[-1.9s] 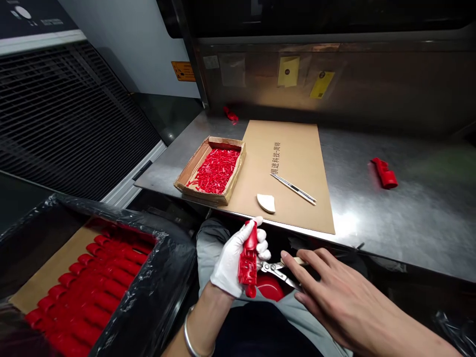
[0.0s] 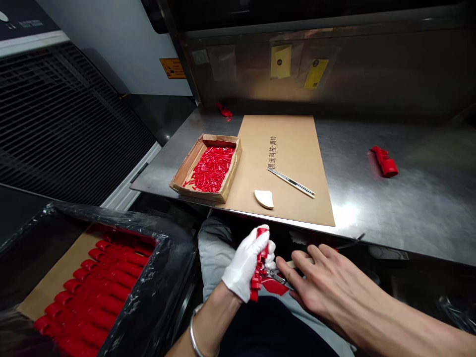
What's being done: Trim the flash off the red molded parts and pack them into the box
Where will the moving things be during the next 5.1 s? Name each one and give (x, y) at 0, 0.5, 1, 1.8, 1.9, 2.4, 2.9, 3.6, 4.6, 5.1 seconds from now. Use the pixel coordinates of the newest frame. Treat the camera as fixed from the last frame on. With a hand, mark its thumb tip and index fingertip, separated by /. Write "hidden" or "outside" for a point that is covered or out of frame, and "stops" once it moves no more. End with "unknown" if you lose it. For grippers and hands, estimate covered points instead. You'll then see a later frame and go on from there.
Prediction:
red molded plastic part: (260, 265) (261, 265) (260, 265) (248, 259) (244, 257) (228, 255) (216, 256) (216, 258) (219, 258) (194, 251)
flush cutters with cream handles: (283, 275) (284, 278) (284, 273) (271, 265) (265, 262) (246, 258) (230, 257) (233, 259) (237, 257) (216, 247)
left hand: (274, 231)/(271, 232) (277, 234)/(274, 235) (274, 230)/(270, 235) (256, 224)/(259, 224) (249, 222)/(253, 222) (226, 219)/(232, 220) (212, 222)/(221, 218) (214, 223)/(219, 224) (220, 222)/(225, 227) (184, 216)/(191, 216)
right hand: (308, 284)/(279, 265) (295, 284)/(282, 264) (294, 279)/(283, 259) (283, 268)/(271, 251) (279, 265)/(266, 248) (260, 260)/(249, 247) (246, 255)/(240, 256) (246, 258)/(242, 246) (250, 247)/(244, 245) (224, 246)/(224, 237)

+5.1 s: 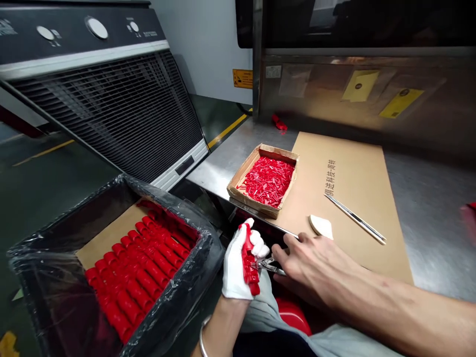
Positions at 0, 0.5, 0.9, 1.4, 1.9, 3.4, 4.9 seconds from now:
red molded plastic part: (250, 261) (258, 257) (266, 253) (299, 274) (301, 273) (294, 210) (294, 210)
red molded plastic part: (472, 213) (472, 213) (472, 213) (472, 213) (472, 213) (432, 240) (287, 273)
flush cutters with cream handles: (275, 265) (303, 180) (309, 268) (336, 294) (335, 292) outside (340, 294)
right hand: (284, 267)/(286, 257) (304, 185)/(314, 178) (319, 285)/(311, 250) (352, 309)/(331, 266) (366, 325)/(336, 268) (452, 254)/(451, 248) (352, 317)/(333, 285)

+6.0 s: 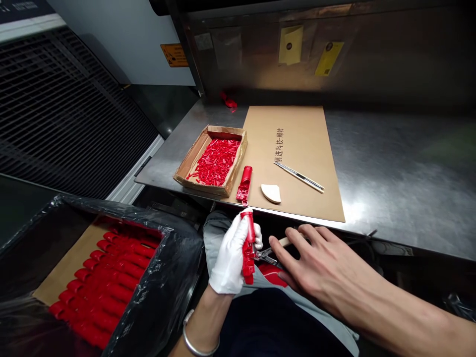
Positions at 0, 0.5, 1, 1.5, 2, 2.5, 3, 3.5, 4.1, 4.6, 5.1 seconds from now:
red molded plastic part: (248, 248) (251, 251) (251, 253) (253, 253) (252, 253) (250, 253) (251, 253) (252, 254) stops
flush cutters with cream handles: (273, 256) (274, 258) (273, 260) (274, 260) (272, 260) (271, 261) (270, 260) (270, 264) (270, 262) (270, 266) (273, 268)
left hand: (250, 219)/(256, 214) (258, 219)/(260, 220) (259, 221)/(265, 225) (259, 220)/(262, 223) (259, 221)/(261, 227) (257, 222)/(263, 224) (256, 220)/(261, 222) (258, 222)/(263, 225) stops
right hand: (285, 264)/(272, 237) (294, 265)/(275, 242) (295, 264)/(278, 249) (282, 262)/(277, 244) (290, 262)/(278, 249) (280, 261)/(281, 252) (287, 261)/(277, 247) (287, 264)/(282, 259) (285, 260)/(280, 254) (286, 263)/(283, 261) (278, 269)/(274, 246)

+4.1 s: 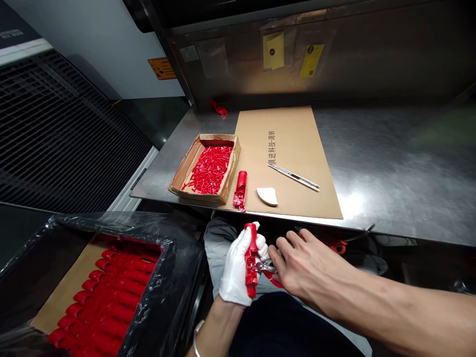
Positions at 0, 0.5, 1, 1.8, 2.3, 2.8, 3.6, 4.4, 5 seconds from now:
red molded plastic part: (251, 261) (254, 261) (254, 263) (254, 261) (238, 253) (168, 153) (216, 245) (237, 247) (238, 245)
flush cutters with cream handles: (271, 268) (271, 271) (275, 272) (265, 264) (259, 259) (220, 168) (252, 248) (329, 173) (322, 174)
silver utility knife: (295, 178) (295, 178) (295, 178) (295, 178) (295, 178) (295, 178) (295, 178) (289, 175) (281, 218)
left hand: (253, 227)/(260, 226) (259, 228)/(264, 230) (256, 228)/(263, 229) (260, 227)/(265, 232) (240, 220)/(249, 219) (172, 141)/(168, 139) (207, 207)/(225, 199) (234, 223)/(239, 215) (241, 246)/(243, 234)
right hand: (286, 264)/(281, 258) (287, 267)/(284, 265) (281, 274)/(274, 250) unknown

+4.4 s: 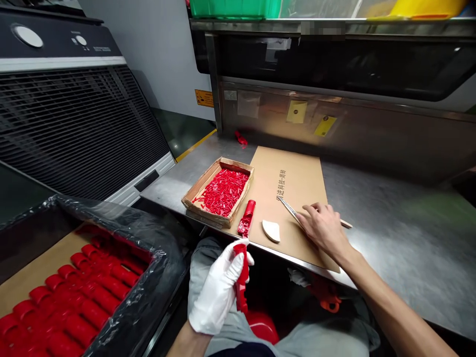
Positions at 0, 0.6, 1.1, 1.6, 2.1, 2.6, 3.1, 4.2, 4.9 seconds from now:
red molded plastic part: (242, 277) (243, 275) (247, 278) (247, 274) (246, 273) (248, 271) (253, 275) (255, 276) (259, 275)
silver utility knife: (296, 215) (287, 257) (281, 279) (280, 277) (281, 279) (291, 277) (309, 248) (304, 269) (289, 276)
left hand: (244, 251)/(247, 243) (245, 277)/(251, 264) (247, 283)/(258, 271) (251, 276)/(254, 263) (257, 274)/(250, 260) (261, 275)/(251, 263) (264, 278)/(257, 264) (266, 277)/(258, 263) (264, 277)/(265, 264)
right hand: (300, 215)/(304, 212) (304, 267)/(293, 257) (298, 289)/(286, 269) (295, 287)/(285, 269) (292, 286)/(282, 271) (287, 286)/(281, 272) (291, 254)/(287, 265) (283, 266)/(282, 276) (276, 272)/(276, 283)

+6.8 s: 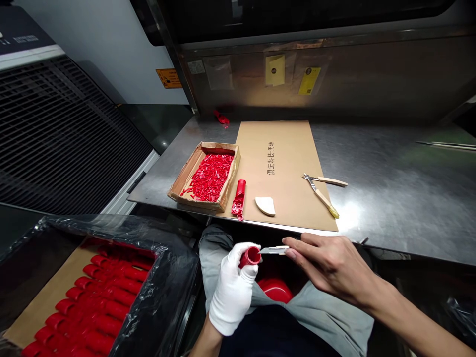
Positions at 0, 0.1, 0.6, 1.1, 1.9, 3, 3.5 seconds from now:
red molded plastic part: (251, 258) (251, 257) (247, 253) (246, 253) (243, 250) (249, 256) (254, 263)
silver utility knife: (283, 250) (283, 249) (280, 250) (282, 242) (277, 249) (286, 232) (283, 248)
left hand: (255, 260)/(258, 250) (255, 258)/(256, 249) (256, 253)/(248, 243) (258, 253)/(246, 244) (256, 249)/(244, 242) (252, 258)/(254, 245) (252, 269)/(261, 249)
right hand: (293, 252)/(283, 243) (293, 251)/(283, 243) (288, 252)/(279, 244) (288, 242)/(283, 248) (283, 252)/(279, 248) (283, 237)/(281, 244) (294, 253)/(287, 243)

